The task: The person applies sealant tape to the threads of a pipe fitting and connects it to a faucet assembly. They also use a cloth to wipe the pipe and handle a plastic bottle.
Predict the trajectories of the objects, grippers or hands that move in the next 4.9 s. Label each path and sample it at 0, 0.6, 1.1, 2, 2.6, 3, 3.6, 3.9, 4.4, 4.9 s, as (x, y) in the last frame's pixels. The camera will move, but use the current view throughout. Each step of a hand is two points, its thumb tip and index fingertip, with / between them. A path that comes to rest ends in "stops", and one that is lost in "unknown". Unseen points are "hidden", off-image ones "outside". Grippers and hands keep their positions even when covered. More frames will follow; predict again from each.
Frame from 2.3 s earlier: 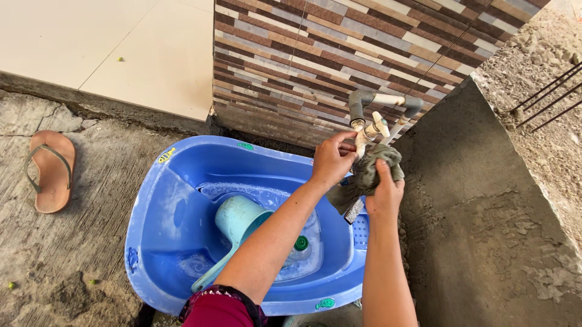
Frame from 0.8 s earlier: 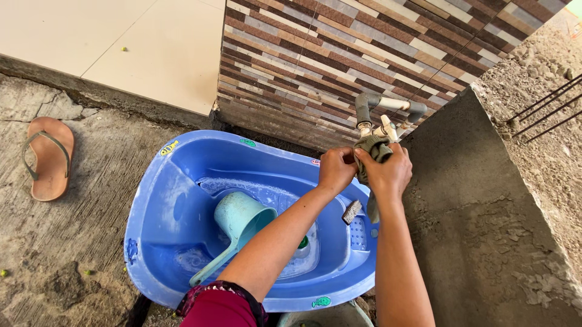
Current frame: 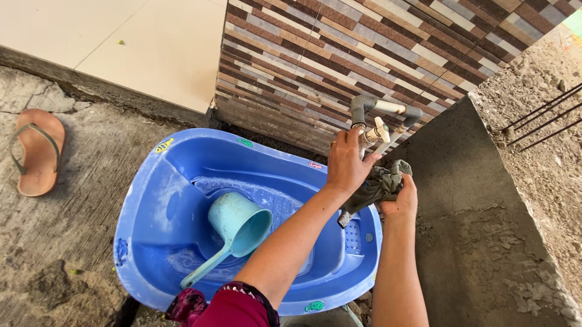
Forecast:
olive-gray cloth: (379, 184) (390, 160) (366, 150) (382, 167) (365, 161) (362, 148) (376, 140) (368, 141) (365, 145) (365, 154)
white plastic faucet: (375, 135) (350, 136) (346, 135) (350, 141) (346, 141) (346, 143) (351, 142) stops
left hand: (377, 156)/(358, 130) (361, 142)/(353, 139) (359, 147)/(350, 140) (360, 151)/(352, 143) (358, 152)/(357, 143) (357, 152)/(355, 143) (361, 156)/(359, 145) (362, 154)/(353, 143) (361, 156)/(353, 142) (358, 152)/(351, 140)
right hand: (401, 169)/(394, 165) (394, 144)/(405, 127) (368, 133)/(347, 123) (393, 146)/(395, 135) (354, 133)/(357, 122) (363, 133)/(368, 124) (378, 121)/(379, 117) (346, 133)/(371, 109) (354, 129)/(364, 119) (364, 138)/(365, 138)

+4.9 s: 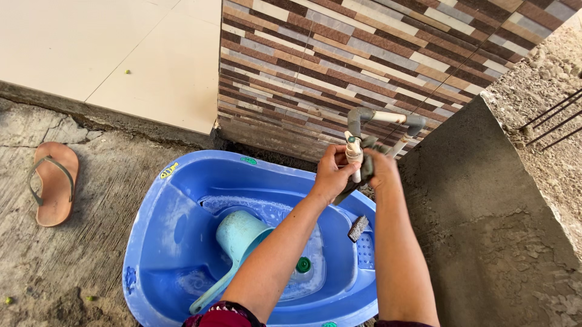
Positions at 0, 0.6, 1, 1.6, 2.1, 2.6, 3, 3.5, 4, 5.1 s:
olive-gray cloth: (367, 163) (380, 167) (358, 148) (364, 159) (363, 180) (355, 140) (353, 137) (363, 147) (370, 168) (369, 160)
white plastic faucet: (354, 153) (350, 155) (344, 155) (345, 155) (347, 153) (341, 155) (342, 155) (343, 156) stops
right hand: (364, 148)/(366, 147) (396, 137)/(395, 134) (342, 146)/(371, 122) (356, 141)/(370, 142) (371, 158)/(369, 160) (350, 135)/(364, 121) (338, 145)/(367, 127) (350, 143)/(362, 129) (374, 150)/(377, 149) (347, 145)/(372, 134)

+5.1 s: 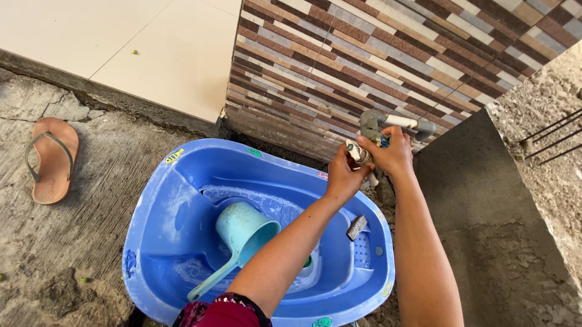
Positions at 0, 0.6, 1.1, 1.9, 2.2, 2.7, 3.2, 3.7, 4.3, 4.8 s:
olive-gray cloth: (379, 160) (377, 146) (400, 143) (380, 113) (398, 117) (379, 107) (390, 120) (426, 136) (355, 116) (402, 126)
white plastic faucet: (358, 154) (358, 153) (363, 153) (363, 145) (365, 144) (363, 148) (364, 149) (364, 148) (362, 147) (366, 145)
left hand: (374, 163)/(360, 148) (370, 163)/(358, 149) (376, 164)/(361, 151) (373, 158)/(362, 142) (374, 158)/(364, 145) (379, 161)/(359, 128) (372, 162)/(361, 132) (373, 159)/(361, 128) (370, 162)/(359, 137) (372, 159)/(359, 125)
right hand: (359, 143)/(384, 134) (372, 139)/(377, 137) (408, 139)/(422, 129) (390, 119)/(395, 110) (407, 124)/(414, 118) (387, 102)/(384, 81) (394, 127)/(396, 112) (440, 131)/(441, 124) (361, 120)/(347, 108) (413, 124)/(411, 112)

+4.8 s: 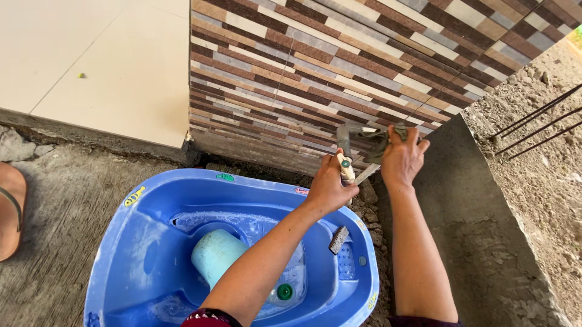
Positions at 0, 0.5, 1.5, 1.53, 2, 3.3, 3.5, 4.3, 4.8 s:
olive-gray cloth: (383, 143) (404, 152) (390, 140) (391, 139) (390, 138) (360, 142) (371, 144) (377, 213) (348, 224)
white plastic faucet: (346, 170) (353, 170) (353, 166) (353, 166) (353, 169) (349, 168) (351, 167) (335, 151) (354, 157)
left hand: (353, 186)/(338, 148) (364, 185)/(341, 149) (360, 183)/(349, 161) (361, 183)/(349, 160) (360, 182)/(347, 155) (356, 182)/(346, 155) (362, 184)/(343, 151) (348, 156)/(333, 153) (368, 166)/(344, 160)
right hand: (393, 140)/(391, 129) (408, 155)/(429, 140) (395, 142)/(396, 129) (398, 138)/(400, 126) (383, 144)/(391, 125) (353, 132)/(355, 118) (373, 136)/(382, 123) (397, 200)/(392, 196) (369, 210)/(363, 208)

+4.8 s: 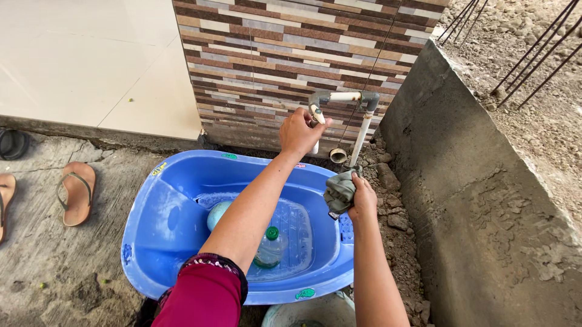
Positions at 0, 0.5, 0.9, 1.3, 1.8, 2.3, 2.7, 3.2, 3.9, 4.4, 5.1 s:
olive-gray cloth: (340, 191) (325, 193) (313, 194) (310, 185) (304, 183) (319, 176) (318, 133) (348, 181) (328, 156) (331, 154) (330, 183)
white plastic faucet: (316, 118) (303, 124) (310, 131) (312, 136) (311, 133) (309, 129) (316, 122) (328, 129) stops
left hand: (329, 123)/(310, 123) (309, 123)/(302, 110) (320, 129)/(312, 115) (324, 133)/(321, 123) (315, 123)/(305, 121) (308, 130)/(281, 112) (322, 145)/(316, 126) (322, 146)/(320, 126) (318, 151)/(319, 133) (321, 148)/(333, 155) (326, 163)/(328, 157)
right hand: (356, 175)/(352, 175) (338, 176)/(334, 176) (326, 178)/(321, 177) (325, 170)/(317, 169) (320, 169)/(312, 167) (337, 164)/(332, 161) (314, 132)/(326, 114) (361, 172)/(362, 166) (329, 162)/(335, 152) (332, 155)/(337, 149) (325, 167)/(331, 158)

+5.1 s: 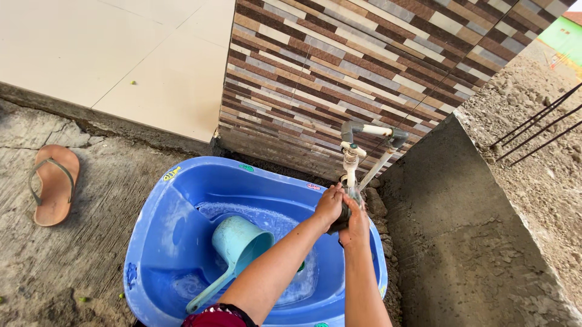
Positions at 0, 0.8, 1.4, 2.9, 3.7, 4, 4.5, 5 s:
olive-gray cloth: (344, 213) (355, 180) (365, 207) (360, 199) (371, 165) (367, 156) (347, 171) (359, 218)
white plastic faucet: (351, 157) (350, 156) (358, 164) (355, 162) (357, 159) (362, 157) (370, 154) (365, 159)
left hand: (341, 189)/(341, 183) (345, 175)/(344, 158) (345, 181)/(346, 169) (353, 184)/(352, 180) (356, 183)/(358, 178) (354, 183)/(354, 180) (349, 182)/(350, 174) (353, 178)/(353, 176)
right hand: (348, 197)/(352, 188) (353, 172)/(363, 168) (381, 192)/(378, 189) (366, 182)/(366, 178) (363, 173)/(366, 156) (332, 162)/(334, 154) (360, 173)/(351, 160) (369, 205)/(372, 200)

